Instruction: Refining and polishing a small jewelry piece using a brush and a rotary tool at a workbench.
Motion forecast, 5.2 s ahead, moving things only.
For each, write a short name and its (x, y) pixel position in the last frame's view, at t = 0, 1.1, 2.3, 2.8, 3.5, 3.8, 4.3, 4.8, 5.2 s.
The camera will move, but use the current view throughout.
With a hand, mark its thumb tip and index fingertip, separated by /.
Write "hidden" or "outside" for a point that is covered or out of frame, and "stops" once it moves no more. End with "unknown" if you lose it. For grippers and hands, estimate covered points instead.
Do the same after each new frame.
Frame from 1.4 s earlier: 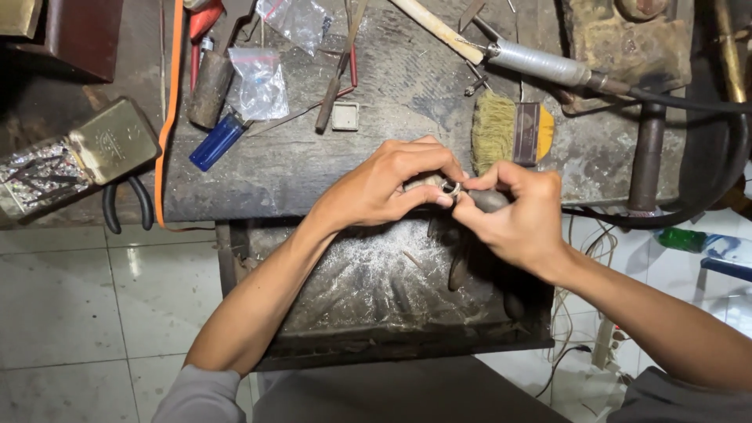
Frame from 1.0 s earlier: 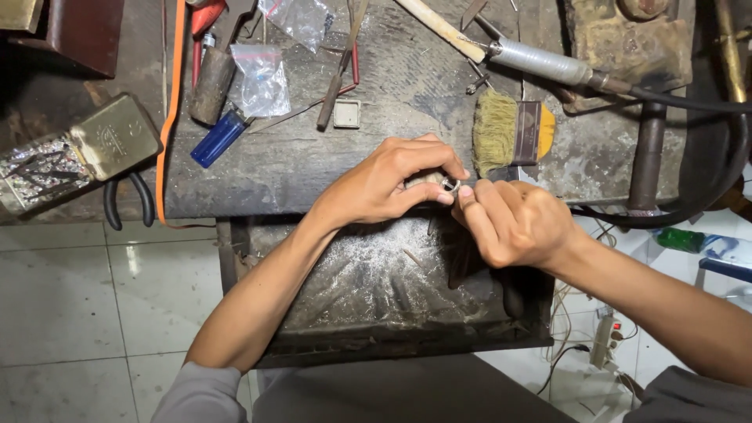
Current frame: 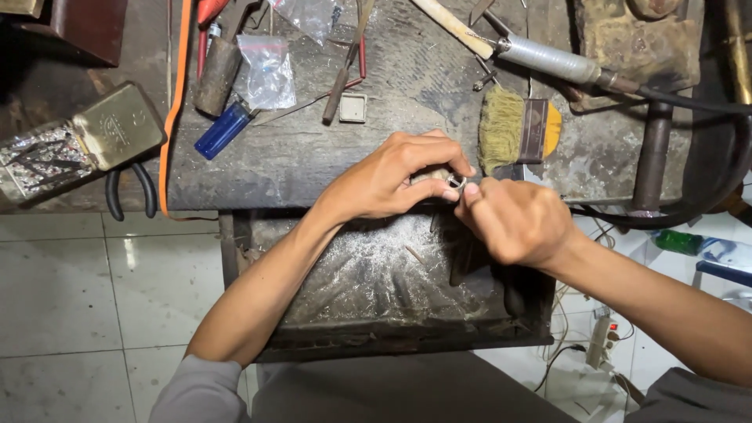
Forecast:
small silver ring: (458, 182) (456, 184) (457, 188) (454, 186) (448, 172) (448, 170) (437, 146) (439, 162) (439, 162)
graver with dark rounded handle: hidden hidden (485, 218) (493, 215) (480, 201) (476, 197) (475, 180) (467, 186) (466, 185)
left hand: (462, 196)/(467, 181) (461, 199)/(467, 182) (458, 196)/(466, 181) (457, 201)/(467, 178) (445, 187)/(463, 161) (446, 184)/(462, 157) (443, 165)/(453, 131) (440, 166)/(446, 150) (442, 167)/(448, 151)
right hand: (473, 189)/(474, 192) (471, 194)/(475, 200) (470, 202)/(480, 209) (469, 190)/(466, 189) (454, 180)/(457, 174) (448, 179)/(456, 171) (448, 153)/(448, 146) (434, 167)/(446, 151) (435, 168)/(448, 152)

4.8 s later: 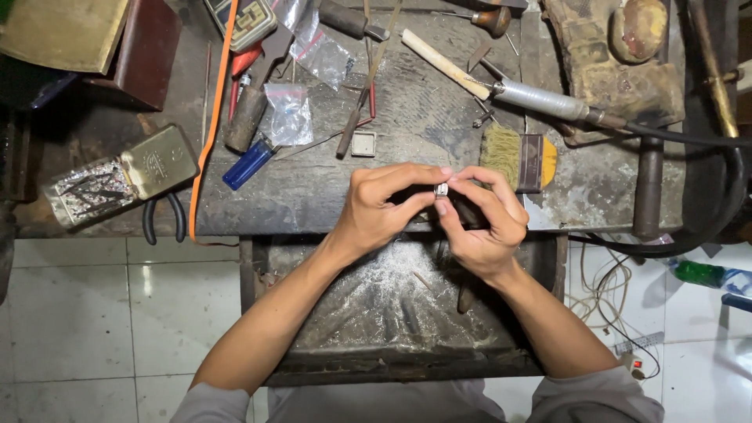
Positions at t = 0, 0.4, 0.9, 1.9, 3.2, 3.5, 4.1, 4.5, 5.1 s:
small silver ring: (442, 189) (442, 190) (443, 192) (431, 178) (439, 174) (438, 181) hidden hidden hidden
graver with dark rounded handle: (469, 211) (468, 211) (479, 213) hidden (458, 13) stops
silver rotary tool handpiece: (542, 101) (542, 101) (542, 101) (542, 101) (538, 103) (539, 93) (593, 103) (581, 99) (599, 113)
left hand: (443, 193)/(447, 178) (444, 194)/(449, 179) (441, 194)/(450, 179) (444, 191)/(441, 162) (438, 185)/(442, 153) (443, 190)/(445, 165) (433, 180)/(436, 174) (422, 161)/(433, 158) (438, 98)/(432, 87)
right hand: (438, 194)/(448, 179) (438, 194)/(450, 180) (448, 207)/(475, 178) outside/(558, 418) (528, 101)/(536, 94) (542, 92)/(564, 73) (568, 81)/(641, 91) (545, 71)/(631, 78) (561, 79)/(646, 96)

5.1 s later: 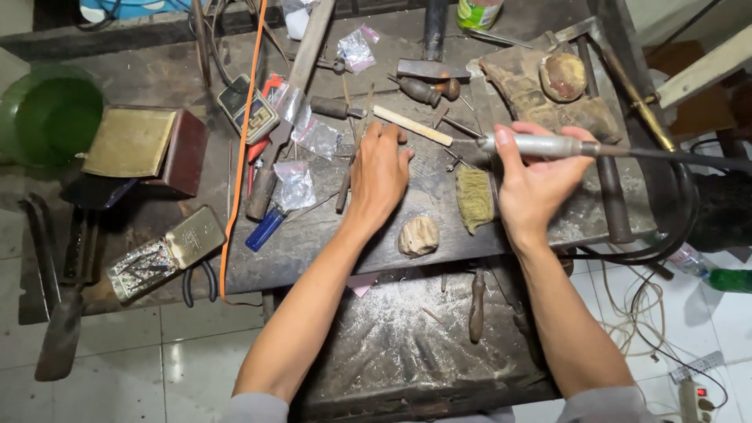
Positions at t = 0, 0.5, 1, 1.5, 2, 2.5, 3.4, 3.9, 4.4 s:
silver rotary tool handpiece: (537, 146) (576, 212) (575, 214) (574, 216) (568, 216) (565, 215) (559, 217) (540, 221) (521, 224)
left hand: (411, 154)/(405, 146) (396, 141)/(405, 142) (400, 259)/(396, 269) (399, 168)/(406, 177) (349, 193)/(403, 181) (346, 260)/(342, 268) (368, 260)/(368, 266) (423, 223)/(426, 191) (425, 218)/(431, 209)
right hand: (499, 126)/(565, 128) (548, 198)/(602, 204) (548, 202)/(601, 207) (537, 195)/(605, 201) (543, 202)/(596, 209) (537, 203)/(589, 207) (532, 204)/(586, 208) (526, 212)/(566, 206) (513, 221)/(544, 211)

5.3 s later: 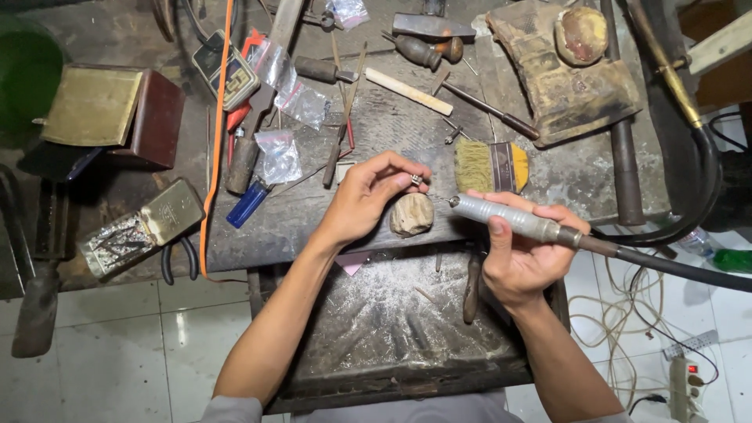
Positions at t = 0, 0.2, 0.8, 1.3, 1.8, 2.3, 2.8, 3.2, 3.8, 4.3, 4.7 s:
small silver ring: (417, 180) (414, 176) (423, 194) (422, 194) (422, 194) (422, 195) (422, 196) (422, 195) (412, 186) (418, 197) (418, 195)
silver rotary tool handpiece: (511, 219) (512, 220) (509, 217) (506, 216) (504, 216) (499, 217) (496, 215) (498, 214) (508, 219) stops
left hand: (411, 177)/(424, 169) (415, 185)/(422, 163) (415, 196)/(419, 190) (414, 198)/(416, 191) (413, 198)/(415, 192) (415, 200)/(416, 195) (416, 201)/(417, 194) (416, 201)/(416, 196) (418, 196)/(411, 176) (414, 198)/(418, 192) (413, 193)/(422, 182)
right hand: (491, 214)/(530, 213) (489, 212)/(531, 211) (490, 212)/(532, 211) (488, 208)/(528, 208) (483, 206)/(524, 205) (461, 209)/(505, 208) (457, 210)/(499, 207) (456, 210)/(495, 205) (477, 209)/(516, 208) (485, 200)/(520, 201) (481, 203)/(515, 204)

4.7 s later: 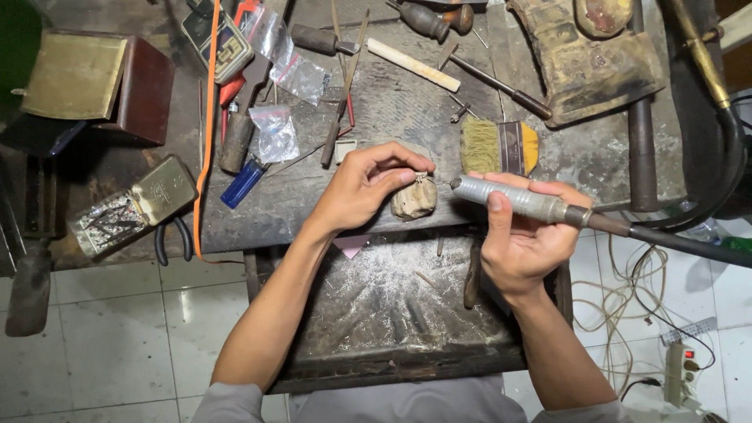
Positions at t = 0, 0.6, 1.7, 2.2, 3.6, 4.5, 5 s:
silver rotary tool handpiece: (516, 200) (505, 201) (500, 200) (571, 160) (513, 199) (494, 207) (493, 206)
left hand: (415, 174)/(425, 162) (416, 178)/(419, 172) (417, 179)/(419, 174) (415, 176)/(412, 179) (415, 176)/(415, 174) (417, 177)/(421, 173) (417, 178)/(421, 172)
right hand: (487, 186)/(524, 187) (471, 190)/(512, 188) (450, 191)/(501, 185) (566, 146)/(600, 144) (494, 193)/(527, 188) (455, 194)/(493, 194) (457, 191)/(495, 194)

